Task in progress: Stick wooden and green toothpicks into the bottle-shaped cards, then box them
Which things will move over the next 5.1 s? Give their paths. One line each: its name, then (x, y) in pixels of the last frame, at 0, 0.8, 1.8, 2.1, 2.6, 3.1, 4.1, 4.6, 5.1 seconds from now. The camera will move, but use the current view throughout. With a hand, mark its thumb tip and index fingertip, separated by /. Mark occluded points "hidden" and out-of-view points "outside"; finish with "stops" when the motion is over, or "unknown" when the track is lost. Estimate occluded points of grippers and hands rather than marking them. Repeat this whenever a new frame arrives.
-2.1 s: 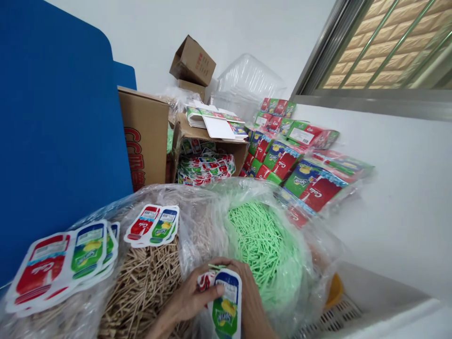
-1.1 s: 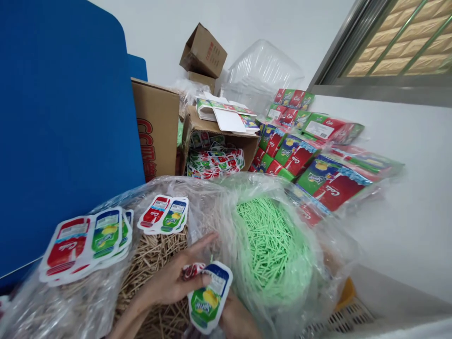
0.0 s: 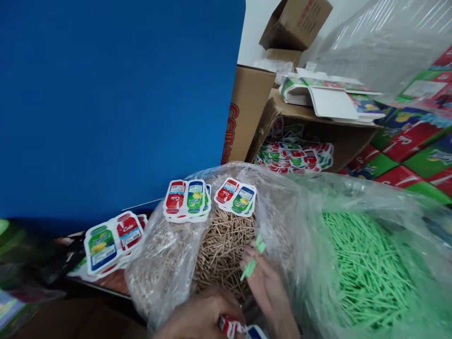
red and green bottle-shaped card: (239, 330) (216, 274) (223, 276) (225, 275) (235, 277) (231, 287) (225, 285) (210, 265) (212, 252)
bunch of green toothpicks: (253, 258) (255, 270) (262, 274) (262, 274) (274, 266) (257, 262) hidden hidden hidden
left hand: (241, 336)/outside (224, 267)/(218, 267) (228, 262)/(224, 267) (230, 264)/(226, 269) (233, 275)/(226, 288) (236, 277)/(226, 283) (228, 273)/(227, 278) (209, 256)/(209, 261) (204, 255)/(207, 244)
right hand: (254, 252)/(250, 248) (255, 273)/(243, 265) (260, 276)/(248, 267) (259, 276)/(248, 268) (272, 261)/(263, 259) (250, 263)/(238, 262) (247, 272)/(241, 273) (233, 256)/(227, 255) (232, 240)/(230, 246)

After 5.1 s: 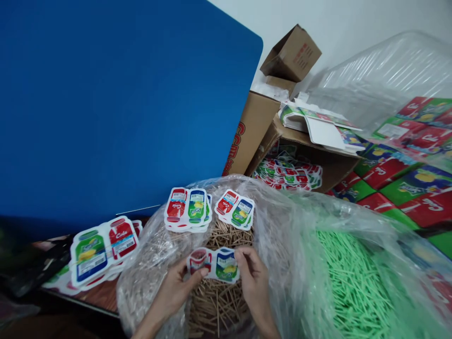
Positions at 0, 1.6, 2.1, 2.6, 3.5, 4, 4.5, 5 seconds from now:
red and green bottle-shaped card: (213, 265) (235, 208) (226, 206) (228, 197) (233, 204) stops
red and green bottle-shaped card: hidden hidden hidden hidden (163, 275) (186, 291) (183, 293) (179, 291)
left hand: (208, 267)/(210, 256) (230, 197)/(228, 192) (230, 192)/(227, 189) (234, 181)/(232, 186) (157, 263)/(156, 260) (182, 275)/(180, 280) (182, 283)/(179, 280) (176, 281)/(170, 276)
right hand: (238, 252)/(234, 259) (221, 264)/(213, 263) unknown

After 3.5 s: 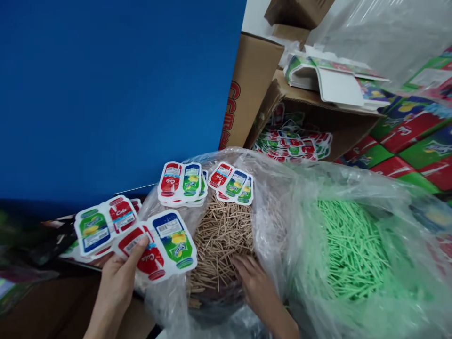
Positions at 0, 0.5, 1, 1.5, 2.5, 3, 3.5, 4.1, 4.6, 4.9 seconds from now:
red and green bottle-shaped card: (157, 247) (180, 259) (178, 261) (174, 259) (231, 332) (229, 319) (231, 324) (209, 288) (205, 264) (205, 263)
bunch of wooden toothpicks: hidden hidden hidden hidden (231, 249) (229, 252) (228, 252) (245, 251) (248, 257) (248, 259)
left hand: (149, 236)/(150, 234) (175, 246)/(175, 250) (176, 252)/(174, 250) (169, 251)/(165, 247) (230, 317)/(230, 327) (223, 299)/(233, 306) (227, 308)/(235, 315) (211, 266)/(208, 275) (207, 254)/(200, 260) (208, 252)/(201, 259)
right hand: (247, 275)/(228, 261) (253, 274)/(238, 261) (246, 279)/(236, 263) (248, 281)/(238, 265) (229, 242)/(225, 241) (229, 243)/(226, 238) (227, 246)/(220, 247) (243, 253)/(233, 248) (245, 260)/(235, 250) (245, 260)/(235, 251)

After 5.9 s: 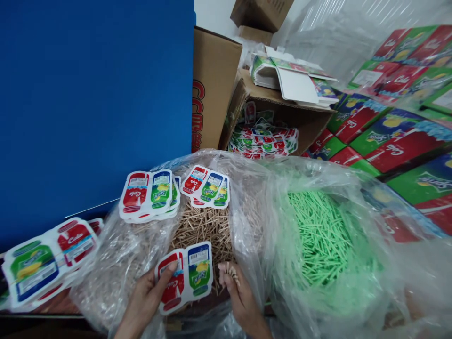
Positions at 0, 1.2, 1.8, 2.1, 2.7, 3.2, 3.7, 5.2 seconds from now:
red and green bottle-shaped card: (185, 276) (206, 309) (201, 315) (199, 317) (207, 315) (211, 333) (205, 317) (204, 318)
bunch of wooden toothpicks: (231, 271) (229, 255) (235, 262) (230, 264) (224, 261) (220, 272) (258, 265) (226, 277)
left hand: (183, 266)/(179, 275) (206, 285)/(196, 298) (203, 289)/(195, 299) (204, 289)/(201, 295) (210, 291)/(208, 292) (209, 324)/(217, 321) (207, 299)/(201, 313) (215, 298)/(204, 307)
right hand: (227, 274)/(217, 267) (222, 253)/(213, 256) (231, 256)/(222, 258) (224, 257)/(221, 257) (218, 250)/(212, 253) (215, 265)/(211, 270) (251, 257)/(239, 256) (215, 281)/(205, 283)

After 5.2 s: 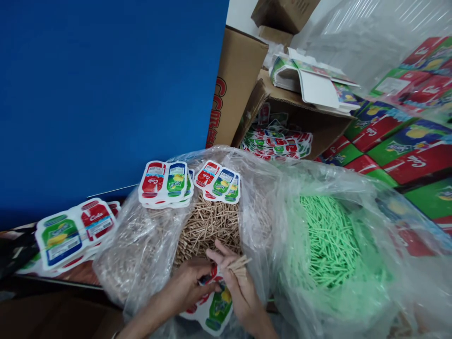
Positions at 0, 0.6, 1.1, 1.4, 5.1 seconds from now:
red and green bottle-shaped card: (212, 301) (212, 277) (212, 281) (226, 264) (290, 254)
left hand: (223, 284)/(212, 292) (213, 265)/(219, 281) (214, 262)/(222, 273) (210, 264)/(222, 244) (294, 245)/(301, 251)
right hand: (227, 267)/(217, 268) (223, 281)/(221, 249) (220, 279)/(208, 272) (239, 266)/(231, 257) (314, 247)/(301, 258)

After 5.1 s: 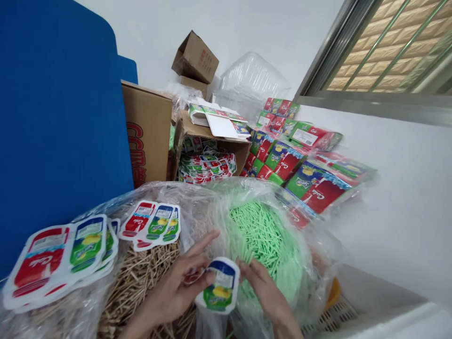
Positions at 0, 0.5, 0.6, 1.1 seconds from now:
red and green bottle-shaped card: (214, 283) (197, 304) (192, 292) outside
left hand: (215, 272)/(223, 274) (204, 288)/(215, 276) (190, 278)/(202, 259) outside
right hand: (240, 260)/(236, 276) (188, 292)/(187, 280) (178, 292)/(179, 278) (176, 285)/(169, 284)

